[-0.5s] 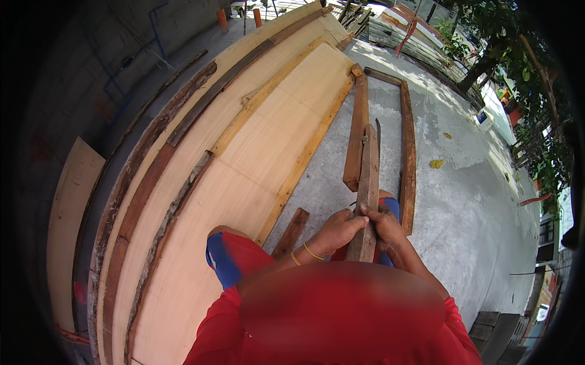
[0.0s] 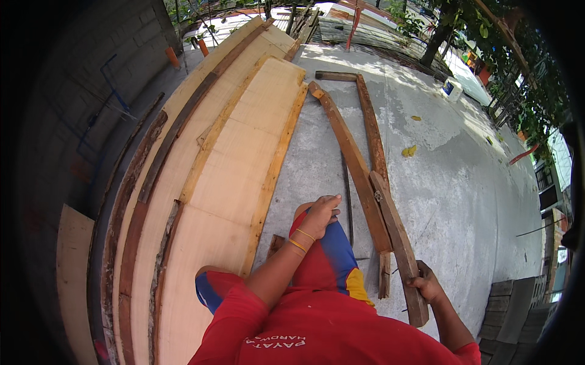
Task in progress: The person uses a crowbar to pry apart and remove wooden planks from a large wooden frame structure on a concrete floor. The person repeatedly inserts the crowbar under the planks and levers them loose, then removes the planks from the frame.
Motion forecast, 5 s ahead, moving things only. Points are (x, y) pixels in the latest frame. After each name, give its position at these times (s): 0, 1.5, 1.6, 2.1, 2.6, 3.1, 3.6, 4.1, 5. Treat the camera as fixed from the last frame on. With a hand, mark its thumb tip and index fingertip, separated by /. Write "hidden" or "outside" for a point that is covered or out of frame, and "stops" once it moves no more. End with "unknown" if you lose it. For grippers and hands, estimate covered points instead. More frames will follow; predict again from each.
nailed-together pair of wooden planks: (379, 210) (400, 186) (401, 190) (378, 195) (378, 195) (378, 195) (378, 195) (378, 195) hidden
dark steel crowbar: (348, 193) (348, 193) (348, 193) (348, 193) (348, 193) (336, 194) (334, 198) (330, 214) (188, 357)
left hand: (339, 196)/(338, 201) (237, 227)/(232, 223) (218, 241)/(215, 237) (264, 257)/(246, 210) outside/(248, 209) (206, 297)/(193, 258) (187, 301)/(177, 301) (200, 298)/(197, 299) (191, 334)/(190, 328)
right hand: (408, 283)/(407, 266) (412, 264)/(414, 258) (411, 263)/(414, 257) (385, 261)/(390, 260) (367, 257)/(370, 254) (352, 252)/(357, 251) (348, 245)/(355, 246) (362, 230)/(366, 231) (240, 313)/(238, 302)

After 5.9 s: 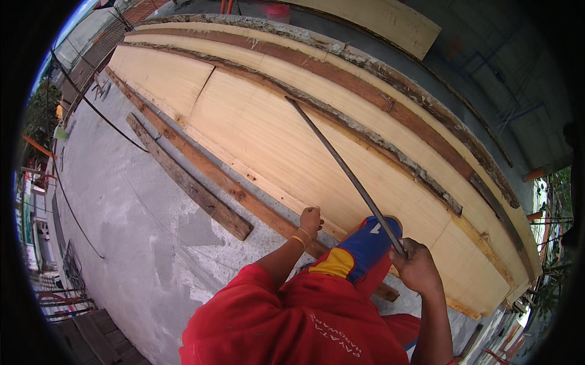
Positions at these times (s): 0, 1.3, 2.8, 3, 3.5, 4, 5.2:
dark steel crowbar: (354, 180) outside hidden hidden hidden hidden hidden
left hand: (317, 205)/(317, 208) outside unknown
right hand: (394, 252)/(402, 254) (421, 329)/(424, 335) unknown

